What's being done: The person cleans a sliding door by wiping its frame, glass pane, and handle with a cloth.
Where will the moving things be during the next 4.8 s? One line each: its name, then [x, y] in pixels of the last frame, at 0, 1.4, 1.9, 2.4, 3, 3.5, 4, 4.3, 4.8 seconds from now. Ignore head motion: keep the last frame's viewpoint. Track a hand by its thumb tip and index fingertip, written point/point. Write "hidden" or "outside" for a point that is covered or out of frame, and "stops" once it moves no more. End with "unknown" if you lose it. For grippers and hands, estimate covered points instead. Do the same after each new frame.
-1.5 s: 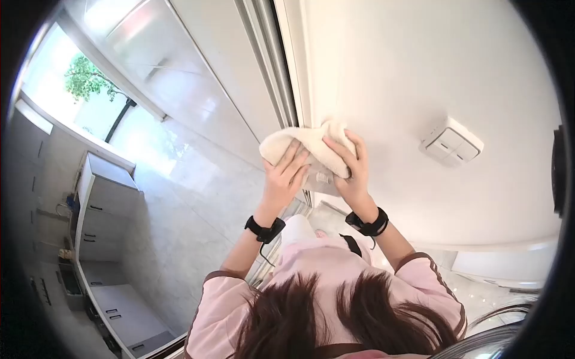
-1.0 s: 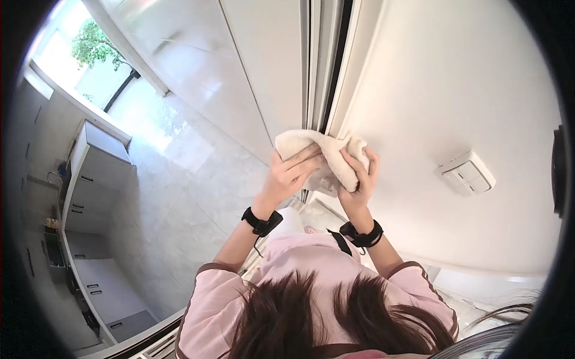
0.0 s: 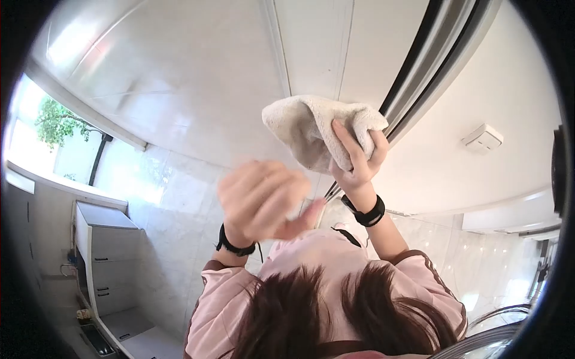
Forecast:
cream cleaning cloth: [322, 127] [331, 119] [332, 102] [322, 110] [346, 121] [375, 139] [369, 151] [372, 150] [365, 148]
left hand: [314, 189]/[302, 182] [305, 207]/[285, 190] [330, 142]/[300, 108] [316, 145]/[297, 118] [338, 155]/[328, 126] [358, 168]/[357, 140] [360, 176]/[349, 151] [366, 171]/[364, 153] [354, 171]/[349, 148]
right hand: [335, 139]/[335, 125] [346, 137]/[354, 118] [346, 126]/[357, 104] [339, 140]/[341, 116] [365, 145]/[374, 125] [393, 162]/[404, 149] [388, 164]/[398, 149] [390, 159]/[405, 144] [393, 157]/[403, 143]

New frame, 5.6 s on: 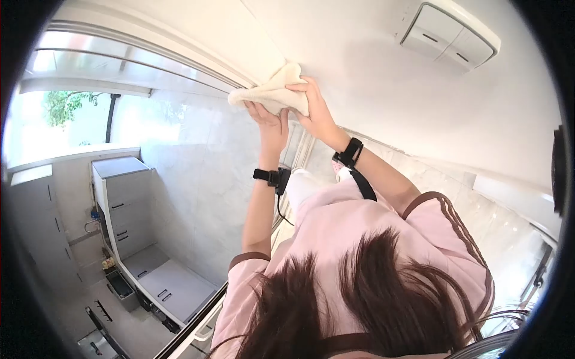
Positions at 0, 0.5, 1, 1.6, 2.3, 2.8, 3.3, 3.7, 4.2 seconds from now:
cream cleaning cloth: [274, 92] [268, 85] [269, 80] [281, 80] [277, 85] [271, 81] [258, 71] [245, 74] [219, 68]
left hand: [285, 109]/[252, 99] [284, 96]/[247, 94] [286, 90]/[246, 89] [291, 92]/[254, 85] [292, 97]/[257, 88] [288, 94]/[246, 87] [280, 88]/[223, 80] [269, 86]/[204, 79] [249, 83]/[169, 76]
right hand: [290, 108]/[290, 85] [285, 89]/[292, 78] [286, 78]/[291, 74] [295, 81]/[299, 76] [296, 80]/[299, 77] [292, 80]/[297, 74] [284, 72]/[289, 64] [274, 69]/[279, 59] [257, 62]/[261, 44]

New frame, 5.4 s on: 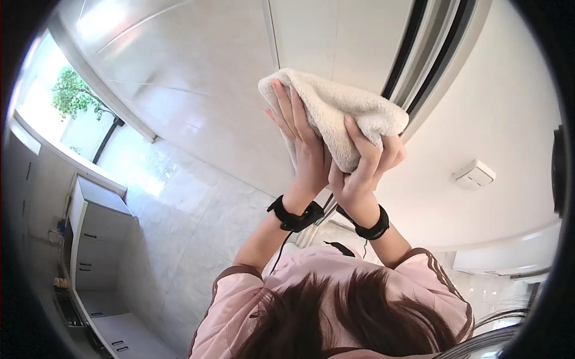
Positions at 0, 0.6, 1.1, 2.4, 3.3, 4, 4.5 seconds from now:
cream cleaning cloth: [331, 112] [306, 111] [301, 139] [298, 274] outside outside outside
left hand: [343, 124]/[292, 93] [304, 126]/[270, 86] [301, 149]/[270, 121] [299, 283]/[279, 288] outside outside outside
right hand: [338, 147]/[347, 123] [327, 149]/[315, 113] [321, 165]/[306, 141] [315, 274]/[304, 275] outside outside outside

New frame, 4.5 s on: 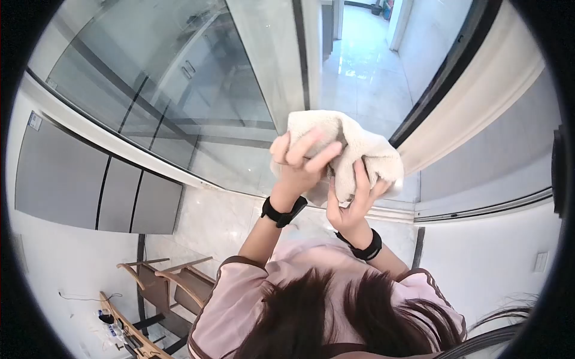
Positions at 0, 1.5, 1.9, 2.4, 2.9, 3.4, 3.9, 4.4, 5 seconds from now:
cream cleaning cloth: [343, 148] [238, 118] [210, 140] [274, 136] [361, 143] [343, 157] [292, 160] [175, 139] [169, 142]
left hand: [327, 147]/[335, 143] [234, 136]/[215, 121] [207, 147]/[184, 130] [282, 160]/[255, 133] [354, 163]/[359, 148] [334, 172]/[337, 160] [284, 176]/[280, 161] [180, 149]/[164, 133] [182, 154]/[173, 138]
right hand: [336, 184]/[356, 159] [242, 153]/[248, 125] [212, 158]/[205, 152] [287, 160]/[276, 143] [356, 167]/[379, 153] [334, 179]/[356, 163] [279, 185]/[294, 165] [178, 156]/[168, 148] [163, 154]/[159, 153]

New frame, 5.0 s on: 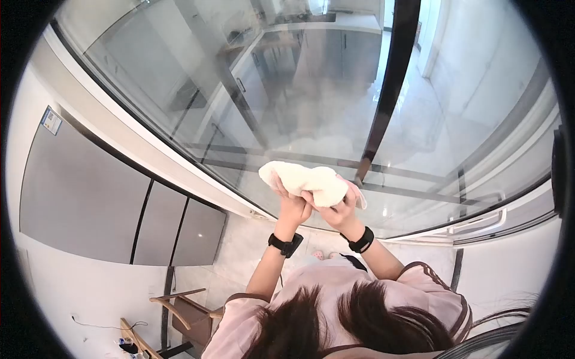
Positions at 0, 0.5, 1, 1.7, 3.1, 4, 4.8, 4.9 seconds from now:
cream cleaning cloth: [307, 183] [414, 194] [399, 193] [196, 150] [183, 131] [233, 133] [430, 168] [467, 178]
left hand: [309, 197]/[303, 176] [401, 204]/[423, 198] [399, 199]/[414, 190] [201, 158]/[174, 145] [189, 142]/[161, 122] [242, 151]/[203, 128] [426, 186]/[424, 167] [457, 192]/[465, 172]
right hand: [315, 202]/[313, 201] [413, 208]/[429, 206] [394, 214]/[415, 205] [209, 172]/[194, 161] [194, 151]/[174, 136] [246, 160]/[227, 144] [419, 185]/[429, 181] [461, 195]/[472, 187]

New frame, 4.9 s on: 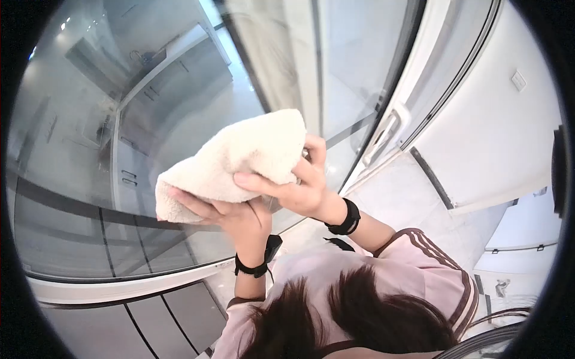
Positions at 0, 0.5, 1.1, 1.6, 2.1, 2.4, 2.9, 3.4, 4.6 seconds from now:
cream cleaning cloth: [234, 163] [382, 92] [344, 142] [379, 123] [431, 55] [427, 63] [414, 111] [383, 152] [429, 75]
left hand: [256, 175]/[192, 179] [377, 118]/[384, 94] [330, 165]/[334, 149] [362, 151]/[364, 126] [427, 85]/[427, 56] [425, 91]/[428, 61] [416, 137]/[414, 117] [377, 175]/[378, 162] [427, 99]/[431, 73]
right hand: [258, 178]/[237, 173] [399, 115]/[399, 93] [358, 161]/[363, 140] [391, 150]/[402, 130] [445, 83]/[454, 58] [440, 84]/[445, 61] [432, 127]/[431, 110] [405, 156]/[403, 151] [439, 93]/[443, 74]

